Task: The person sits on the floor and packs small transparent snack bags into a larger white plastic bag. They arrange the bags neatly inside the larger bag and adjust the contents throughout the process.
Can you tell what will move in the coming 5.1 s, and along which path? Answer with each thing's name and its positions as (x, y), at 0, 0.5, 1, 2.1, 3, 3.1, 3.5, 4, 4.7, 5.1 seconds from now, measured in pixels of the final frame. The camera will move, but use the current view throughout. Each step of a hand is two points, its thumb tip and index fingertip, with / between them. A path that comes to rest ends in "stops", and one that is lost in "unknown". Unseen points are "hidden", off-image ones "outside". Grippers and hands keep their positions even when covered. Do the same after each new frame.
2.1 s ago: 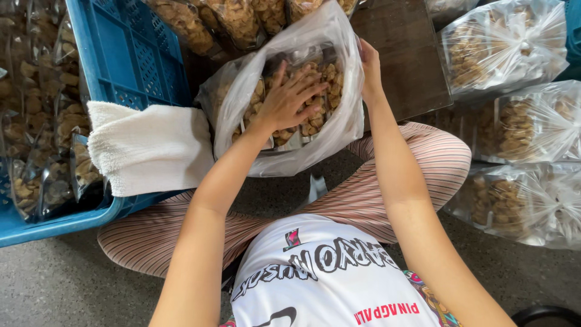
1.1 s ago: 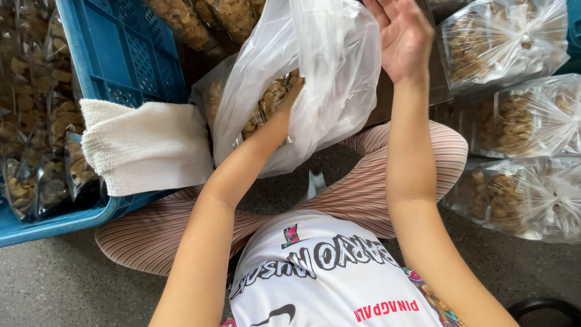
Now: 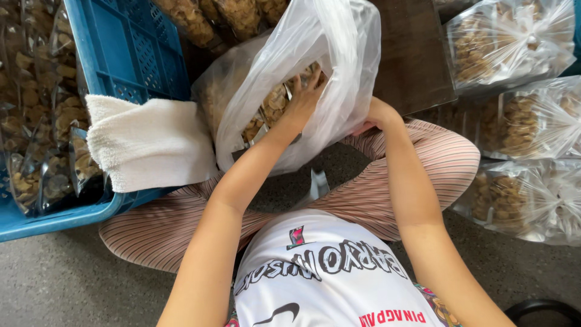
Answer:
large white plastic bag of snack packs: (286, 91) (278, 90) (271, 87) (289, 91) (301, 93) (304, 87) (297, 86) (292, 78) (293, 79) (298, 81)
left hand: (319, 97)/(339, 84) (315, 97)/(329, 86) (324, 97)/(333, 89) (185, 88)/(185, 91) (196, 62)/(202, 69) (228, 74)/(217, 69) (231, 45)/(236, 56) (223, 110)/(212, 114) (201, 94)/(188, 78) (204, 86)/(198, 74)
right hand: (343, 110)/(342, 110) (342, 106)/(338, 110) (326, 99)/(323, 106) (403, 32)/(392, 39) (398, 30)/(404, 41) (385, 48)/(404, 60) (369, 49)/(362, 58) (371, 67)/(378, 83) (306, 93)/(305, 84) (240, 148)/(227, 112)

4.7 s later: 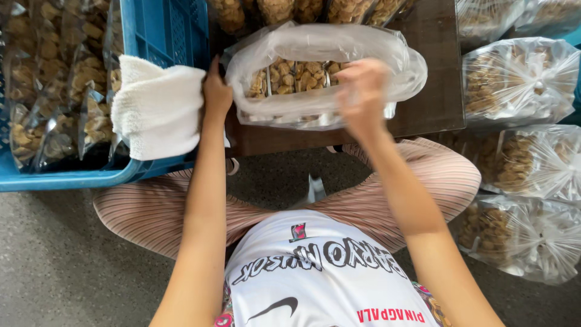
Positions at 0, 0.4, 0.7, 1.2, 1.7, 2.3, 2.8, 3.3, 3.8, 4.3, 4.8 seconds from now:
left hand: (230, 74)/(221, 56) (231, 68)/(227, 56) (232, 59)/(233, 60) (236, 102)/(235, 100) (247, 124)/(260, 129) (252, 114)/(262, 119) (252, 85)/(238, 94) (231, 90)/(233, 80) (398, 35)/(394, 25) (395, 73)/(397, 69) (374, 98)/(383, 84)
right hand: (343, 87)/(345, 77) (263, 133)/(259, 94) (266, 128)/(263, 94) (270, 129)/(261, 91) (265, 105)/(266, 91) (270, 104)/(263, 89) (385, 80)/(408, 74) (427, 50)/(417, 54) (386, 95)/(399, 82) (378, 105)/(385, 90) (399, 110)/(398, 94)

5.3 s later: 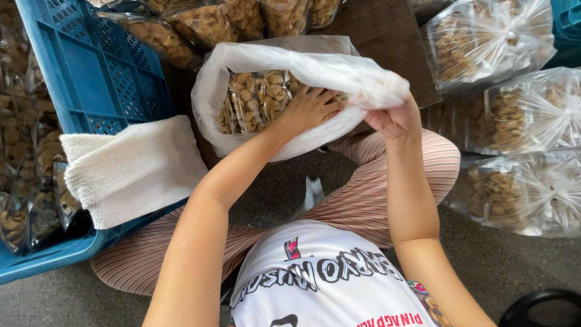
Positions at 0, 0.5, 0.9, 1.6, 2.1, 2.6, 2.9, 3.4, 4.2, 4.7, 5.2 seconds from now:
large white plastic bag of snack packs: (286, 96) (281, 100) (285, 96) (285, 94) (284, 98) (287, 91) (290, 98) (290, 89) (291, 86) (293, 87) (296, 101)
left hand: (331, 115)/(341, 104) (325, 108)/(335, 99) (216, 122)/(196, 119) (180, 125)/(184, 119) (184, 83)/(185, 94) (208, 93)/(192, 82) (202, 67)/(209, 79) (205, 127)/(204, 134) (208, 133)/(208, 132) (199, 112)/(204, 111) (204, 111)/(203, 124)
right hand: (385, 80)/(375, 80) (374, 67)/(365, 54) (363, 65)/(388, 51) (405, 45)/(405, 41) (367, 41)/(358, 49) (359, 62)/(370, 43) (360, 55)/(360, 44) (383, 65)/(396, 76) (390, 61)/(373, 54) (379, 40)/(384, 41) (383, 47)/(375, 53)

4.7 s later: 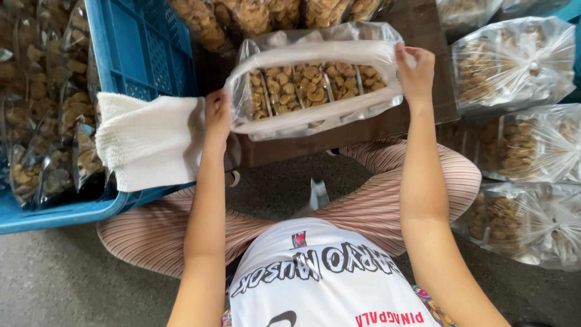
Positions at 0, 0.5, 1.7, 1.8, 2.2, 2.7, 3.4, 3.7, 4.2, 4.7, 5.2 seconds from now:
large white plastic bag of snack packs: (314, 82) (314, 97) (303, 95) (304, 93) (313, 90) (312, 92) (316, 97) (313, 99) (316, 103) (313, 101) (299, 109)
left hand: (220, 95)/(224, 95) (224, 95)/(222, 107) (372, 69)/(369, 67) (380, 67)/(377, 66) (361, 98)/(375, 94) (352, 111)/(367, 109) (342, 89)/(361, 71) (321, 38)/(313, 34) (317, 52)/(303, 63) (231, 95)/(238, 109) (208, 91)/(216, 108)
right hand: (402, 47)/(406, 50) (402, 56)/(394, 62) (373, 91)/(372, 87) (373, 94)/(372, 90) (384, 98)/(381, 99) (386, 86)/(377, 83) (413, 57)/(416, 51) (387, 64)/(390, 67) (409, 53)/(400, 55) (388, 46)/(383, 62) (386, 55)/(381, 68)

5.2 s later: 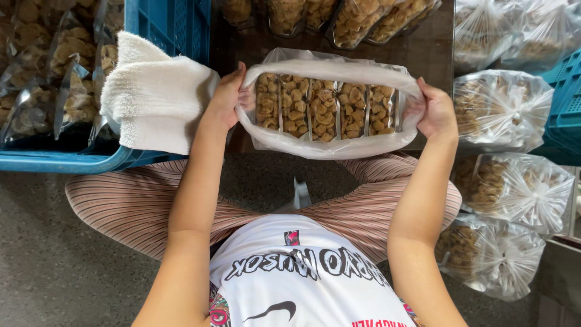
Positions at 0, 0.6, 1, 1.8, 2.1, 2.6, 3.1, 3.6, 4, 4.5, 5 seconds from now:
large white plastic bag of snack packs: (329, 105) (329, 99) (319, 100) (321, 105) (330, 109) (331, 104) (319, 101) (318, 101) (324, 98) (329, 96) (333, 87)
left hand: (241, 61)/(245, 81) (246, 93)/(245, 81) (227, 77)/(232, 75) (260, 136)/(258, 143) (259, 132)/(263, 140) (339, 123)/(356, 114) (401, 84)/(401, 67) (393, 101)/(396, 98) (409, 96)/(409, 94) (377, 128)/(385, 121) (378, 116)/(384, 113)
right hand: (424, 76)/(416, 87) (270, 132)/(269, 99) (275, 128)/(270, 94) (283, 126)/(270, 98) (289, 126)/(285, 93) (393, 134)/(409, 123) (382, 131)/(406, 116) (378, 136)/(405, 107) (393, 142)/(399, 138) (398, 144)/(396, 137) (402, 117)/(397, 107)

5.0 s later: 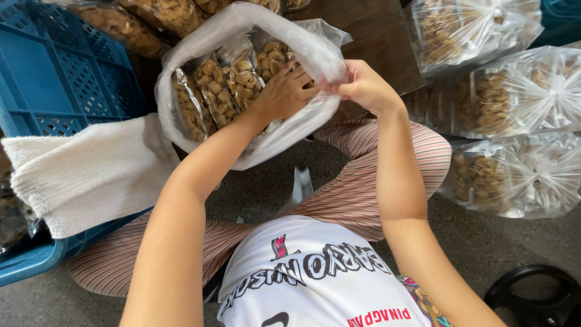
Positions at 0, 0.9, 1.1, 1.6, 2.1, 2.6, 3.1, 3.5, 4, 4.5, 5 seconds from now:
large white plastic bag of snack packs: (251, 86) (263, 96) (260, 91) (264, 104) (264, 88) (260, 103) (267, 100) (264, 97) (257, 98) (260, 95) (260, 91)
left hand: (315, 94)/(321, 89) (165, 139)/(172, 133) (162, 132)/(167, 123) (168, 103)/(169, 123) (167, 87)/(176, 98) (145, 96)/(148, 115) (170, 107)/(177, 102) (241, 118)/(247, 110) (325, 110)/(333, 90) (321, 101)/(329, 87) (324, 68)/(317, 50)
right hand: (327, 92)/(320, 82) (374, 55)/(360, 53) (373, 44)/(361, 47) (352, 39)/(347, 53) (351, 42)/(347, 52) (361, 33)/(361, 51) (347, 55)/(345, 42) (339, 53)/(340, 49) (330, 80)/(328, 73) (345, 80)/(340, 81) (324, 116)/(345, 83)

